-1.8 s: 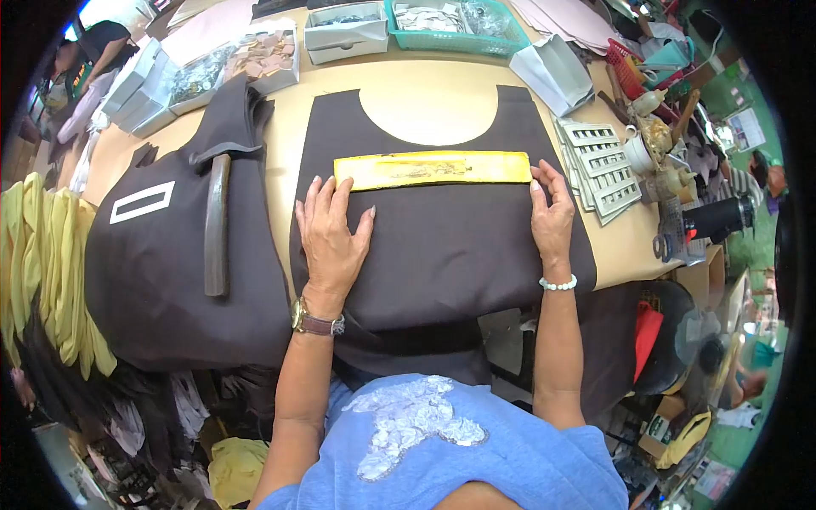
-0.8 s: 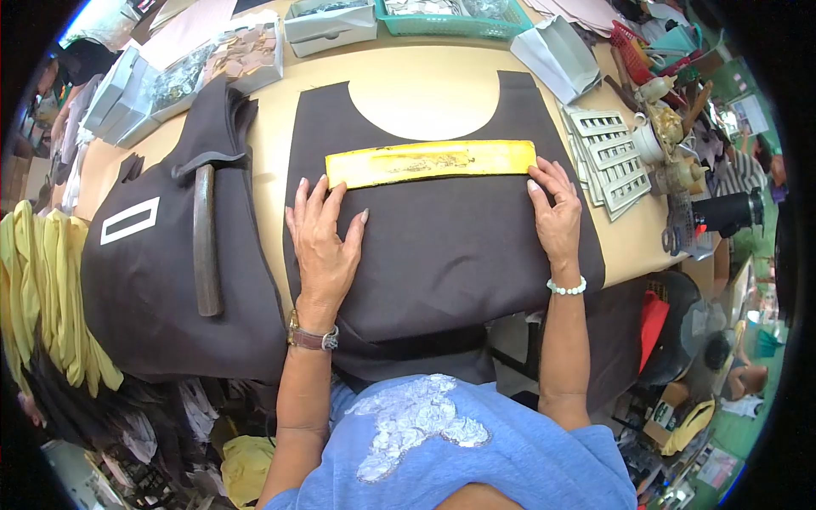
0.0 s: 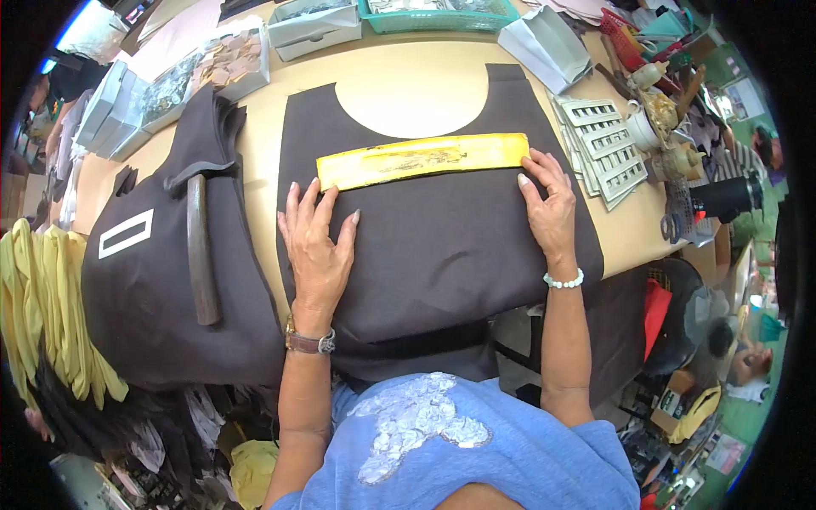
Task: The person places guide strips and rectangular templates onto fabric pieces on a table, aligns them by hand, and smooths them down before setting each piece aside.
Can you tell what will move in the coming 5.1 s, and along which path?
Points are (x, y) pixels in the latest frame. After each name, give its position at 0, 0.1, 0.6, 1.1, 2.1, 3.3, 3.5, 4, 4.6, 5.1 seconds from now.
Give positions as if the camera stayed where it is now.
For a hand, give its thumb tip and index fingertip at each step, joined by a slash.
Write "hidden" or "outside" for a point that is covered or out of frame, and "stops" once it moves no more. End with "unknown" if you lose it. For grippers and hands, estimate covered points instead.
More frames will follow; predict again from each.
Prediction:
left hand: (352, 218)/(333, 187) (352, 219)/(333, 185) (348, 220)/(328, 187) (349, 219)/(331, 187) (348, 218)/(330, 189) (348, 219)/(331, 189) (347, 215)/(335, 186) (376, 194)/(372, 176) (346, 174)/(367, 161) (360, 193)/(367, 173)
right hand: (522, 179)/(524, 161) (522, 180)/(524, 161) (525, 179)/(527, 159) (520, 181)/(522, 161) (519, 179)/(520, 161) (519, 180)/(521, 162) (519, 180)/(520, 163) (503, 174)/(510, 151) (494, 175)/(502, 155) (502, 176)/(511, 153)

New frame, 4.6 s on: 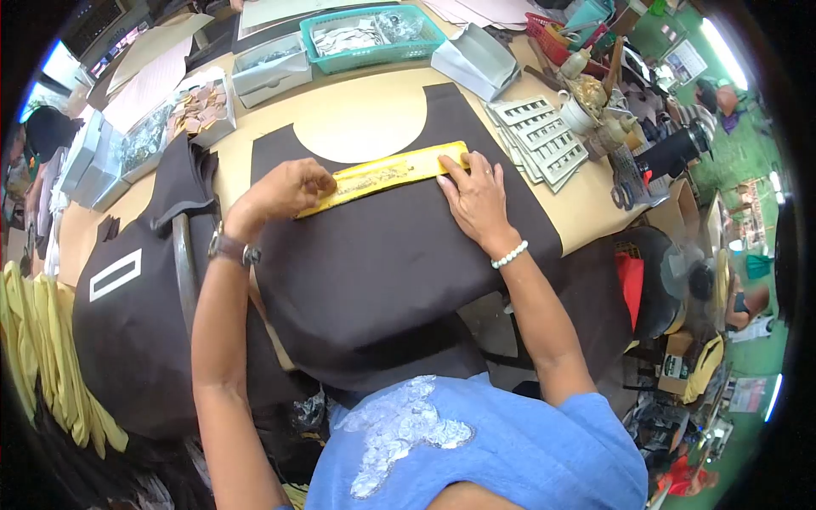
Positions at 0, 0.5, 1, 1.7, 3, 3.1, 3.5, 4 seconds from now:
left hand: (311, 199)/(329, 186) (326, 214)/(330, 196) (362, 229)/(344, 191) stops

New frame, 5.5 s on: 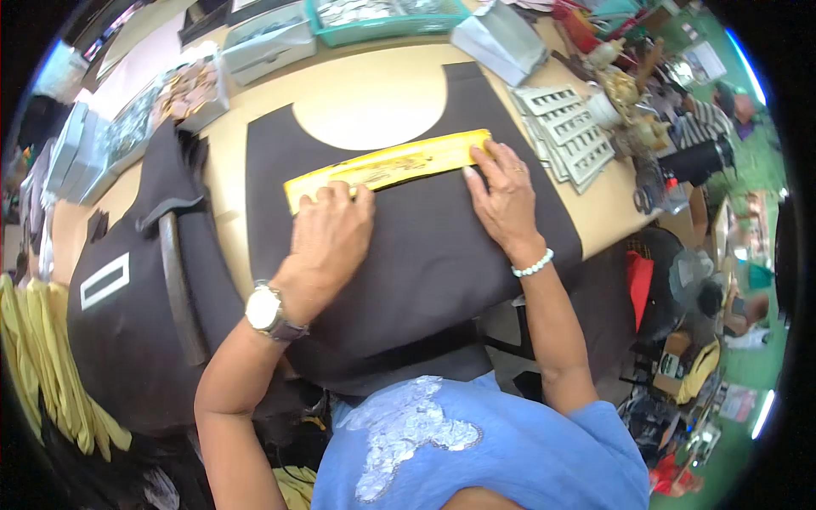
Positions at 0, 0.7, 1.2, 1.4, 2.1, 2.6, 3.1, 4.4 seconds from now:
yellow guide strip: (389, 164) (419, 161) (422, 161) (420, 161) (392, 163) (398, 163) stops
white rectangular slotted template: hidden hidden (596, 152) (596, 154) (439, 182) (404, 202) stops
left hand: (363, 210)/(353, 191) (331, 192)/(345, 182) (332, 194)/(344, 185) (329, 192)/(344, 184) (326, 189)/(335, 180) (327, 204)/(336, 180) (336, 213)/(336, 178) (336, 208)/(345, 188)
right hand: (470, 172)/(477, 151) (573, 164)/(585, 168) (577, 170)/(583, 163) (581, 173)/(590, 164) (503, 174)/(511, 141) (463, 179)/(471, 151) (462, 182)/(471, 151) (468, 192)/(457, 185)

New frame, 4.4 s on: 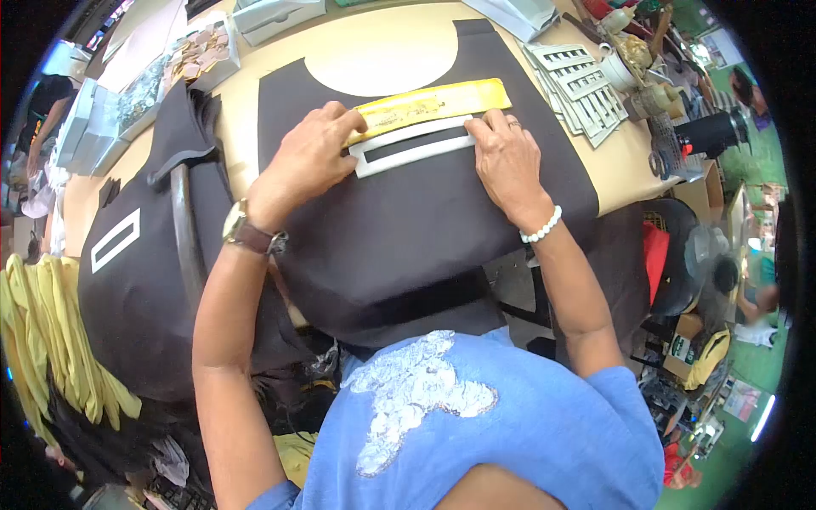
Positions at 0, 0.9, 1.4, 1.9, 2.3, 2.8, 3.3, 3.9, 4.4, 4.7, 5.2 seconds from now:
yellow guide strip: (412, 106) (406, 110) (401, 105) (407, 104) (407, 104) (407, 104) (403, 104) (366, 32) stops
dark brown fabric piece: (427, 186) (427, 186) (427, 186) (427, 186) (427, 186) (427, 186) (427, 186) (427, 186) (383, 219) (244, 439) (156, 410)
white rectangular slotted template: (414, 144) (413, 144) (416, 145) (418, 145) (419, 144) (426, 139) (414, 145) (414, 145) (347, 176) (156, 462) (33, 342)
left hand: (348, 149)/(357, 130) (335, 192)/(364, 163) (334, 192)/(362, 165) (335, 188)/(361, 158) (343, 207)/(339, 180) (352, 191)/(365, 159) (320, 202)/(321, 186) (314, 192)/(283, 165) (199, 276)/(203, 240) outside unknown
right hand: (481, 136)/(470, 130) (420, 158)/(410, 125) (500, 124)/(490, 110) (454, 176)/(446, 158) (494, 158)/(484, 148) (393, 166)/(382, 148) (486, 115)/(480, 109) (441, 42)/(449, 23) (525, 87)/(520, 58) (116, 415)/(29, 234) (57, 262)/(48, 200)

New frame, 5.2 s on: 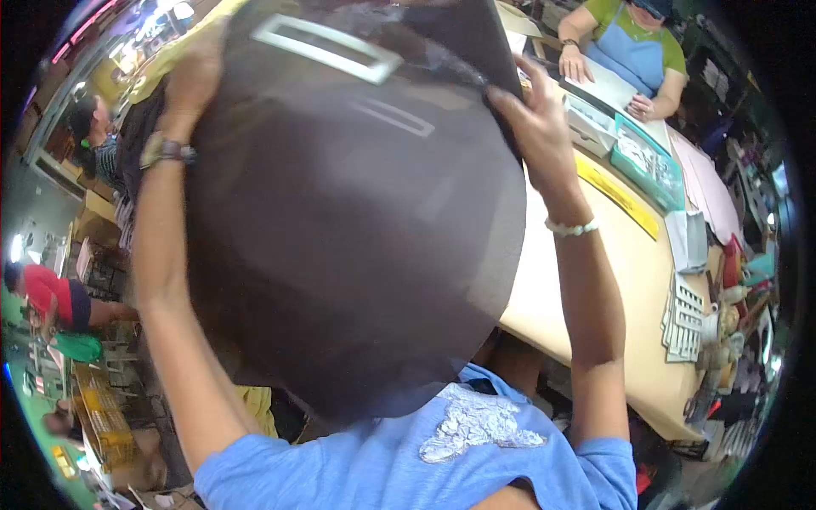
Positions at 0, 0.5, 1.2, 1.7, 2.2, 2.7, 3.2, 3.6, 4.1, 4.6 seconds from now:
dark brown fabric piece: (351, 210) (378, 186) (403, 179) (411, 184) (400, 191) stops
white rectangular slotted template: (328, 48) (392, 90) (400, 116) (392, 115) stops
hammer with wooden handle: hidden hidden hidden hidden hidden (557, 201) (467, 190) (447, 189) stops
left hand: (214, 39)/(222, 18) (317, 58)/(330, 44) (406, 104)/(389, 79) (432, 119)/(410, 99) (430, 117)/(409, 97) (432, 119)/(410, 102) (431, 117)/(427, 103) (420, 112)/(414, 107) (412, 112)/(402, 103) (527, 148)/(530, 116)
right hand: (489, 91)/(498, 65) (490, 132)/(516, 105) (499, 130)/(505, 114) (512, 135)/(525, 117) (504, 154)/(496, 115) (585, 184)/(601, 161) (495, 150)/(507, 113) (476, 183)/(496, 142) (609, 404)/(634, 405) (617, 428)/(625, 427)

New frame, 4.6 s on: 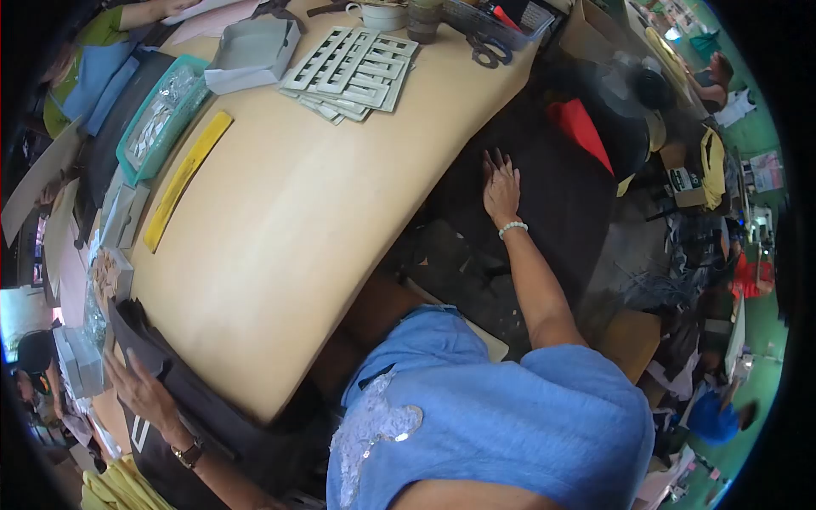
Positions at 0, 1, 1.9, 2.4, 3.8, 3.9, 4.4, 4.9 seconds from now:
dark brown fabric piece: (551, 210) (556, 202) (547, 203) (562, 210) (243, 290) (249, 287) (244, 335) (237, 318)
left hand: (129, 358)/(105, 348) (231, 294)/(207, 265) (346, 251)/(345, 239) (515, 135)/(504, 145) (168, 323)/(138, 323) (179, 323)/(147, 322) (213, 378)/(179, 368) (280, 295)/(233, 277)
right hand: (483, 167)/(487, 151) (496, 147)/(499, 147) (531, 123)/(534, 152) (543, 156)/(525, 172) (359, 236)/(383, 203) (314, 203)/(326, 169) (311, 241)/(309, 182) (271, 219)/(264, 165)

